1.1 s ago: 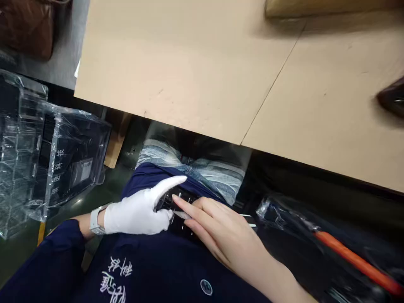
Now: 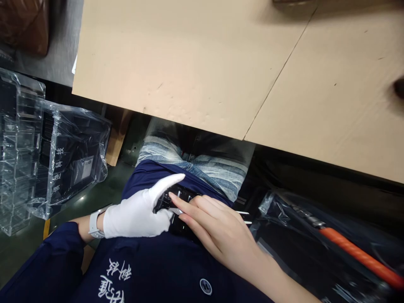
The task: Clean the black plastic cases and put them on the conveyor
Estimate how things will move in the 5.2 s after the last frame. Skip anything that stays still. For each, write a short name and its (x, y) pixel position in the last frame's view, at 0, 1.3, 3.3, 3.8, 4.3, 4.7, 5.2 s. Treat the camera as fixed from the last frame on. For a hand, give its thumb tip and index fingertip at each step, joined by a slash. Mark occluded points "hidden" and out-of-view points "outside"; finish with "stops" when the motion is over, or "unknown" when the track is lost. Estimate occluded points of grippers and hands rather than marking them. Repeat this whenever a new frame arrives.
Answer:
black plastic case: (179, 209) (177, 199) (2, 156) hidden hidden hidden hidden
silver utility knife: (179, 212) (194, 204) outside stops
left hand: (170, 212)/(181, 174) (164, 203)/(174, 163) outside unknown
right hand: (184, 214)/(171, 197) (174, 193)/(169, 193) (201, 137)/(209, 86) unknown

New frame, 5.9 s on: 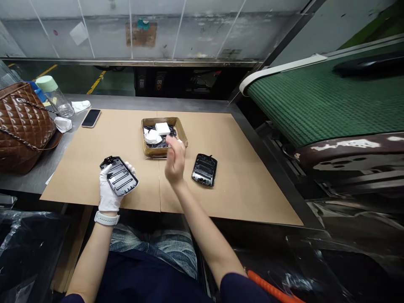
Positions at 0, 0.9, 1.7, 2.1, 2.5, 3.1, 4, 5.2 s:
black plastic case: (119, 176) (108, 180) (108, 180) (108, 180) (108, 180) (112, 176) (124, 181) (108, 176)
black plastic case: (205, 169) (153, 184) (134, 189) (116, 186) (102, 188) (94, 186) (100, 182) (101, 186)
white wiping cloth: (152, 136) (152, 136) (152, 136) (152, 136) (152, 136) (152, 136) (152, 136) (103, 169)
left hand: (111, 165)/(121, 162) (148, 179)/(160, 180) (128, 188)/(133, 178) (102, 178)/(112, 169) (78, 182)/(98, 169) (87, 171)/(86, 165) (89, 188)/(79, 176) (108, 183)/(110, 178)
right hand: (169, 153)/(160, 143) (153, 201)/(157, 206) (137, 200)/(144, 181) (162, 179)/(151, 175) (168, 145)/(169, 139) (122, 192)/(121, 189) (150, 183)/(130, 180) (108, 181)/(100, 173)

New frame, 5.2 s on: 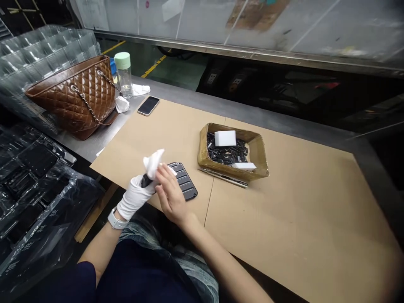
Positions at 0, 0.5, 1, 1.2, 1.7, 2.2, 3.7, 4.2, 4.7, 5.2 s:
black plastic case: (183, 181) (183, 181) (183, 181) (183, 181) (183, 181) (183, 181) (178, 190) (177, 188) (187, 197) (179, 224)
black plastic case: (148, 179) (151, 182) (154, 185) (161, 186) (165, 180) (150, 180) stops
white wiping cloth: (155, 163) (168, 168) (174, 165) (172, 170) (193, 169) (209, 169) (191, 175) (233, 147) (292, 107) (241, 143)
right hand: (163, 180)/(157, 169) (159, 193)/(152, 177) (163, 191)/(158, 172) (179, 190)/(171, 171) (179, 197)/(167, 178) (192, 178)/(201, 168) (191, 200)/(197, 175) (201, 192)/(180, 182) (260, 130)/(255, 121) (122, 163)/(125, 161)

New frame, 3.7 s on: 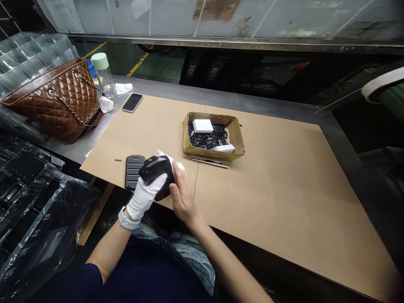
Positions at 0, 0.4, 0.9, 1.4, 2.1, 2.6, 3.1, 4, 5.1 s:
black plastic case: (158, 175) (161, 176) (172, 183) (165, 208) (153, 258) (165, 206) (170, 207) (168, 204) (177, 182)
silver utility knife: (208, 162) (208, 162) (208, 162) (208, 162) (209, 164) (183, 195) (183, 199) (186, 196) (207, 185)
white wiping cloth: (174, 162) (206, 132) (251, 89) (217, 129) stops
left hand: (169, 176)/(167, 162) (173, 179)/(173, 171) (179, 172)/(174, 163) unknown
right hand: (172, 184)/(175, 161) (182, 176)/(165, 170) (226, 113)/(222, 106) (112, 162)/(115, 159) (198, 169)/(194, 165) (185, 195)/(178, 176) (176, 201)/(172, 179) (179, 199)/(174, 182) (209, 187)/(199, 170)

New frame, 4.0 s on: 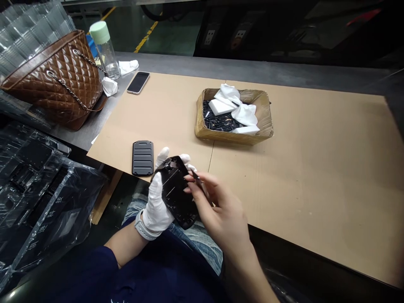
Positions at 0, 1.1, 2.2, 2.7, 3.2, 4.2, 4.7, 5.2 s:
black plastic case: (177, 192) (187, 168) (185, 162) stops
black plastic case: (143, 157) (143, 157) (162, 194) (162, 193) (163, 193) (166, 191) (172, 192) (167, 185)
silver utility knife: (199, 183) (225, 170) (179, 179) (178, 180) (176, 180) (168, 174) (186, 172) (204, 163)
left hand: (154, 171)/(165, 151) (173, 147)/(170, 137) (150, 165)/(155, 159) (151, 166)/(155, 161) (153, 166)/(157, 161) (157, 172)/(162, 163) (164, 173)/(169, 167) (154, 159)/(157, 155)
right hand: (189, 186)/(184, 167) (227, 172)/(214, 154) (170, 178)/(166, 162) (171, 178)/(165, 161) (169, 178)/(162, 163) (169, 177)/(161, 157) (172, 168)/(167, 169) (187, 158)/(186, 162)

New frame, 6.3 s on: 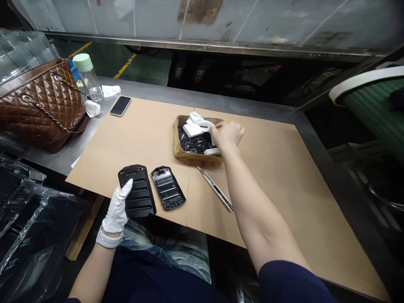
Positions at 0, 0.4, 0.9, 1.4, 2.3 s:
black plastic case: (138, 192) (152, 179) hidden hidden (128, 184)
white wiping cloth: (203, 124) (220, 124) (154, 177) (165, 179) (215, 129)
left hand: (135, 186)/(136, 181) (159, 180)/(160, 171) (156, 185)/(160, 189) (159, 197)/(159, 188) (130, 171)/(129, 163)
right hand: (211, 127)/(212, 130) (230, 110)/(233, 114) (147, 193)/(135, 185) (153, 192)/(143, 175) (209, 125)/(215, 120)

